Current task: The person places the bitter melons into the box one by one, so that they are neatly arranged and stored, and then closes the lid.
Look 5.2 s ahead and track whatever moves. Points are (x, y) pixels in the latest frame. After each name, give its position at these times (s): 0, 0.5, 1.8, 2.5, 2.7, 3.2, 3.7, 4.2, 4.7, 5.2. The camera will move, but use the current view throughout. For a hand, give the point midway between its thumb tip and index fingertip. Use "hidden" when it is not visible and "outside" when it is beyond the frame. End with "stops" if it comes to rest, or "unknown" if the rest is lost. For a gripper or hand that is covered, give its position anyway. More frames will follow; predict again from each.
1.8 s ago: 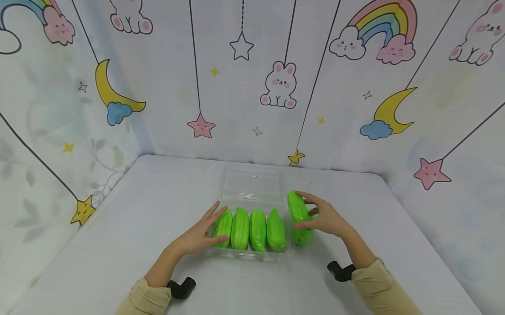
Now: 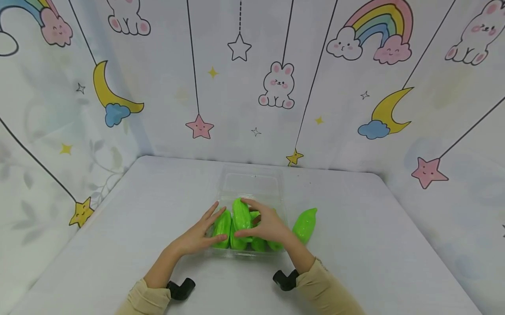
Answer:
green bitter melon: (242, 219) (236, 221) (230, 223) stops
right hand: (238, 217) (232, 217) (237, 210) (261, 202) (268, 201) (281, 202) (292, 202) (301, 203) (307, 205) (309, 209)

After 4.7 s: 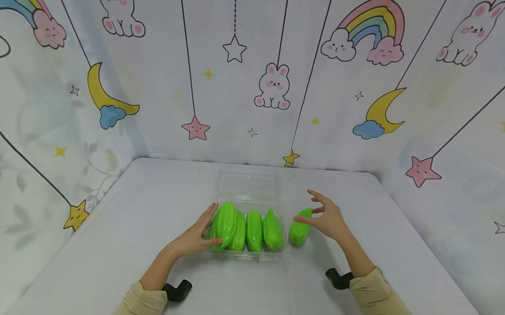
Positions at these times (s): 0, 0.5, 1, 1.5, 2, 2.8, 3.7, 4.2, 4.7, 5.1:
green bitter melon: (300, 228) (300, 228) (300, 228) (300, 228) (300, 227) (300, 226) (304, 220) (303, 218) (297, 216) (290, 215)
right hand: (304, 205) (306, 209) (305, 211) (304, 217) (301, 221) (299, 222) (302, 216) (301, 213) (296, 212) (288, 213)

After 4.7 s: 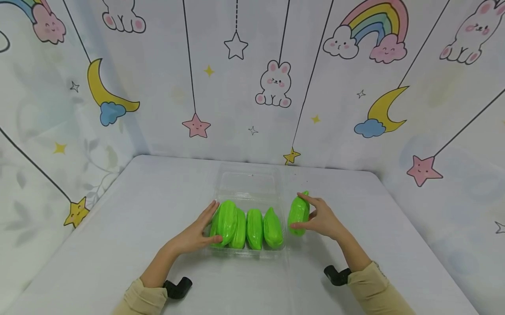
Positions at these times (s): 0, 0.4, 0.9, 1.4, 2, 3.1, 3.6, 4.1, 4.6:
green bitter melon: (298, 214) (291, 214) (279, 215) (268, 220) (263, 222) (261, 223) (263, 222) stops
right hand: (297, 211) (288, 211) (276, 213) (263, 218) (257, 221) (258, 220) (263, 215) (274, 202) (287, 191)

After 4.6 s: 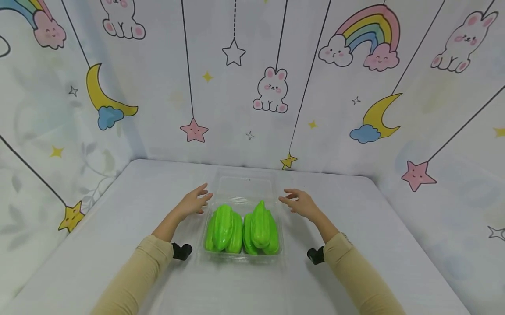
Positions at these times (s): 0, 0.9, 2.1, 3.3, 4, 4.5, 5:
left hand: (210, 189) (217, 190) (212, 195) (204, 224) (203, 245) (205, 248) (206, 248)
right hand: (284, 195) (282, 196) (288, 201) (294, 228) (290, 255) stops

